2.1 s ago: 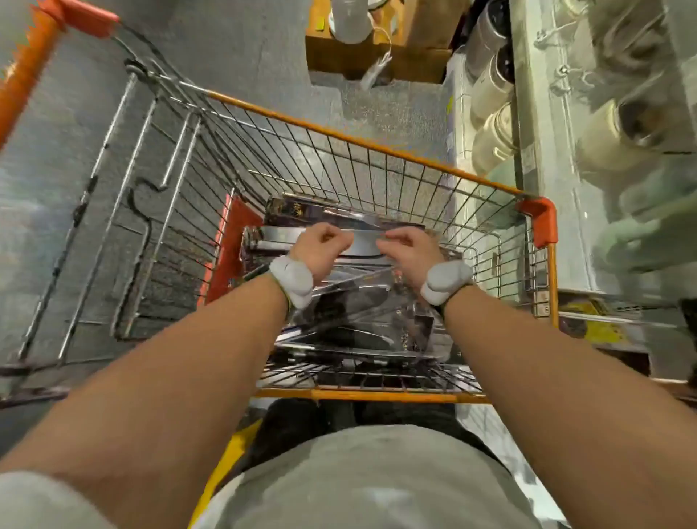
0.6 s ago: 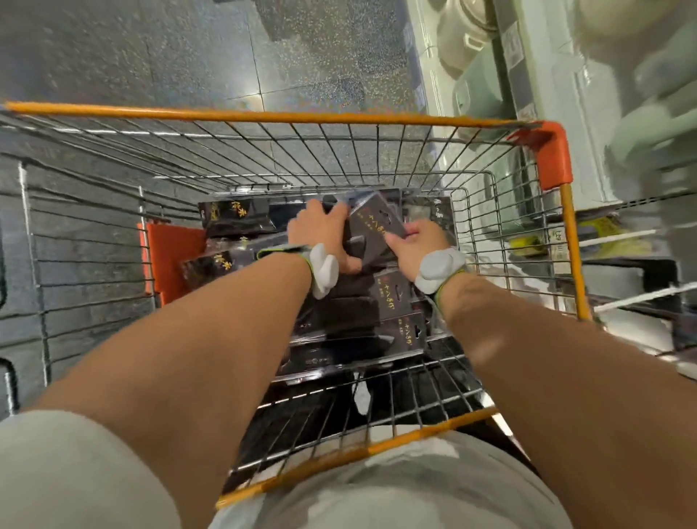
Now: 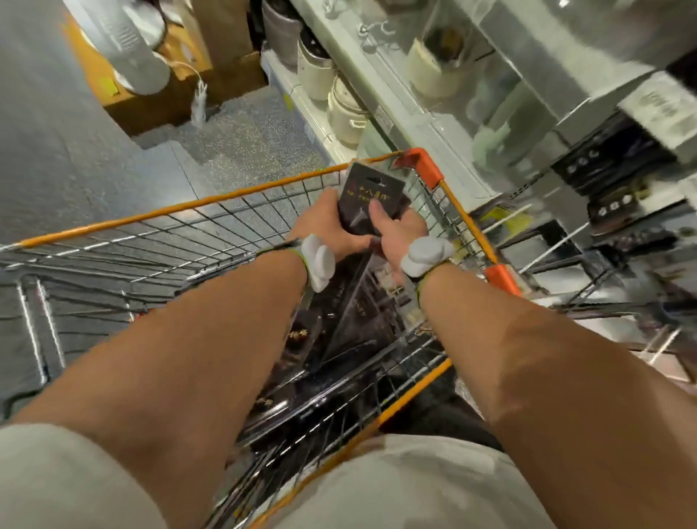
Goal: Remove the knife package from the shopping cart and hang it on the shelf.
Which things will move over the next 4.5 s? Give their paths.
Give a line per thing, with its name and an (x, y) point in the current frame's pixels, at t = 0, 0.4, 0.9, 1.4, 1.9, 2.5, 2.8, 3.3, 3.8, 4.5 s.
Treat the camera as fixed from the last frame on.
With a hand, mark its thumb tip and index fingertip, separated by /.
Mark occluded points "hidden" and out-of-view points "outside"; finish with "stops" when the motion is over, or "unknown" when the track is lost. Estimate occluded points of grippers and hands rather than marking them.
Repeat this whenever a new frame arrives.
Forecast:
black knife package: (346, 267) (457, 236) outside outside outside outside (603, 514) (617, 526) outside outside
black knife package: (310, 300) (382, 259) (692, 346) outside outside outside outside (619, 524) (612, 518) (601, 508)
left hand: (381, 239)/(352, 209) (493, 188)/(454, 150) outside outside outside (682, 514)/(667, 517) (632, 479)/(632, 494) (658, 495)/(676, 508) (689, 527)/(660, 515) outside/(667, 502)
right hand: (370, 201)/(370, 207) (488, 142)/(482, 153) outside outside outside outside (638, 511)/(621, 500) (669, 527)/(640, 520) outside outside

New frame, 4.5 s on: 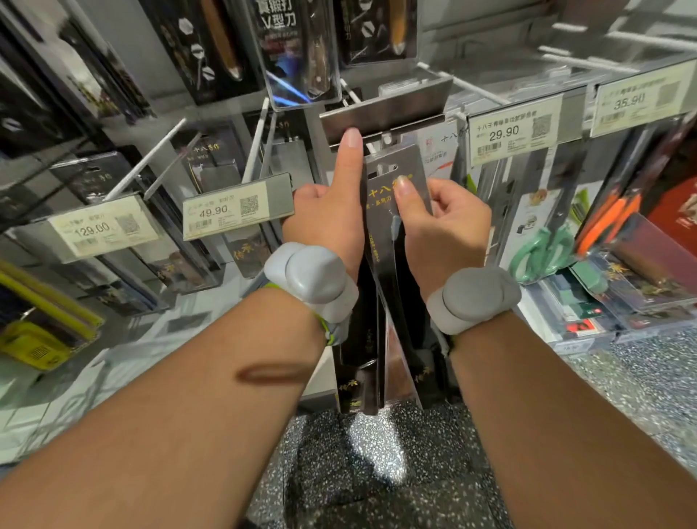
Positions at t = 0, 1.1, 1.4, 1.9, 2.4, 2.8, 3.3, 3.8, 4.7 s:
black knife package: (408, 284) (420, 262) (397, 233) (390, 229) (386, 197) (386, 197) hidden hidden hidden
black knife package: (357, 316) (336, 311) (364, 306) (363, 310) (366, 302) (366, 308) (387, 284) (386, 274) (372, 245)
hinged 79.90 price tag holder: (387, 110) (383, 108) (383, 110) (381, 114) (376, 112) (369, 106) (370, 102) (372, 103) (376, 149)
left hand: (357, 129)/(353, 197) (356, 126)/(329, 178) (369, 125)/(368, 204) (366, 137)/(366, 202) (346, 136)/(373, 199) (342, 130)/(358, 187) (344, 124)/(359, 190) (353, 122)/(383, 154) (373, 293)/(374, 295)
right hand: (405, 176)/(422, 222) (400, 163)/(411, 163) (383, 202)/(410, 244) (381, 252)/(392, 283) (395, 217)/(384, 240) (358, 342)/(370, 342) (392, 274)/(410, 300) (399, 248)/(399, 283) (375, 267)/(389, 288)

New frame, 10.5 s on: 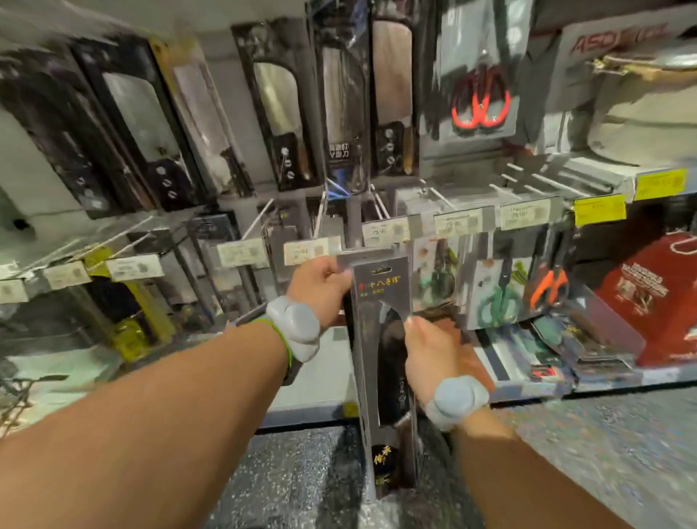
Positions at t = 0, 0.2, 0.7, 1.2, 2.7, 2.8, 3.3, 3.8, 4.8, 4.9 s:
black knife package: (389, 371) (392, 353) (427, 349) (408, 328) hidden hidden hidden hidden hidden hidden
black knife package: (357, 365) (355, 348) (351, 352) (358, 332) (381, 316) (386, 315) (394, 307) (390, 316) (349, 317) (349, 317)
hinged 79.90 price tag holder: (390, 231) (390, 231) (390, 231) (392, 214) (391, 211) (392, 210) (395, 212) (395, 213) (253, 244) (230, 250)
left hand: (357, 272)/(349, 286) (353, 272)/(340, 285) (355, 274)/(365, 245) (364, 262)/(384, 209) (362, 261)/(377, 216) (365, 263)/(380, 216) (370, 271)/(383, 217) (374, 280)/(382, 218) (259, 236)/(265, 191) (138, 163)/(143, 116)
right hand: (413, 320)/(406, 340) (414, 304)/(412, 324) (446, 301)/(436, 315) (423, 287)/(421, 307) (373, 290)/(376, 300) (385, 289)/(381, 294) (394, 269)/(396, 285) (396, 263)/(395, 269) (315, 237)/(304, 236) (206, 170)/(187, 162)

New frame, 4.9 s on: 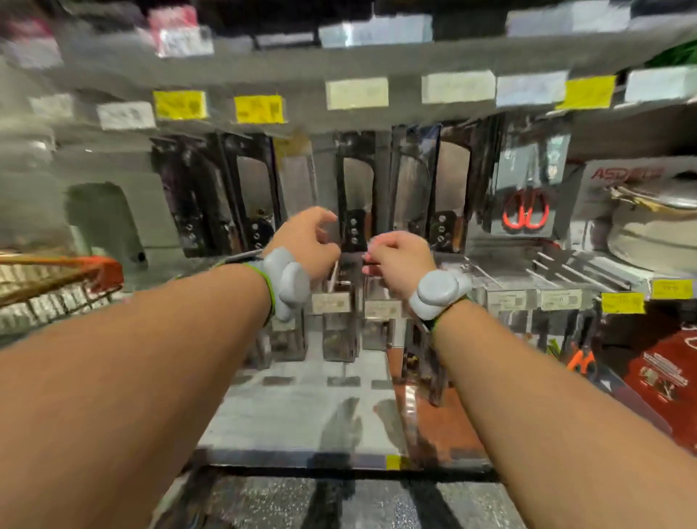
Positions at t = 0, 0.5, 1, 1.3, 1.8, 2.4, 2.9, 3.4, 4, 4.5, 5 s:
black knife package: hidden hidden outside outside outside outside outside outside outside outside (508, 293)
black knife package: hidden hidden outside outside hidden hidden hidden hidden outside outside (464, 273)
left hand: (335, 249)/(337, 219) outside outside outside outside outside outside outside outside outside (479, 184)/(451, 207)
right hand: (372, 256)/(369, 252) outside outside outside outside outside outside outside outside outside (492, 247)/(491, 247)

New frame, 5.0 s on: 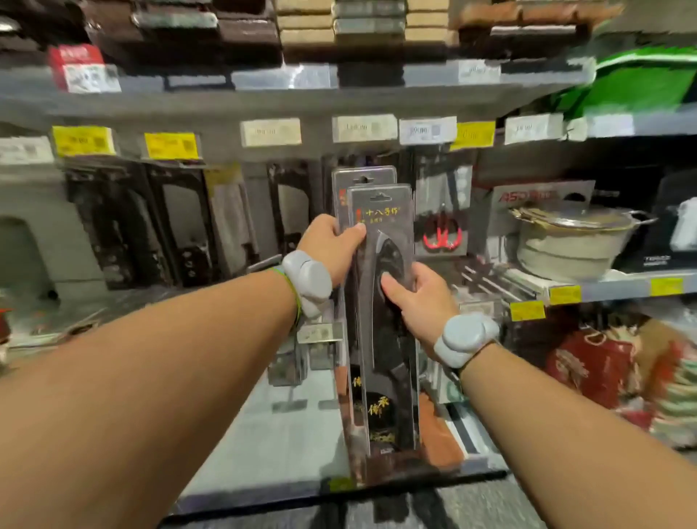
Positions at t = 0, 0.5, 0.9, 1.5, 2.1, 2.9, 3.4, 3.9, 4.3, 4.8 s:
black knife package: (386, 322) (375, 401) (379, 418) (411, 427) (402, 405) (389, 381) (380, 363) hidden hidden hidden
black knife package: (345, 305) (350, 386) (355, 405) (364, 413) (367, 409) (365, 396) (366, 394) (380, 403) (388, 398) (391, 403)
hinged 79.90 price tag holder: hidden hidden (381, 324) (381, 324) (382, 310) (382, 308) (381, 307) (381, 307) (380, 308) (381, 324)
left hand: (365, 220)/(346, 240) (360, 337)/(351, 345) (356, 344)/(357, 345) (354, 351)/(357, 333) (353, 354)/(371, 310) (352, 358)/(370, 311) (351, 355)/(369, 312) (366, 349)/(371, 309) (374, 356)/(376, 310) (370, 374)/(379, 337)
right hand: (382, 276)/(383, 276) (376, 379)/(374, 379) (378, 395)/(376, 396) (409, 401)/(415, 392) (408, 390)/(411, 377) (393, 361)/(399, 349) (388, 369)/(386, 365) (373, 396)/(373, 392) (382, 372)/(385, 381) (383, 356)/(389, 372)

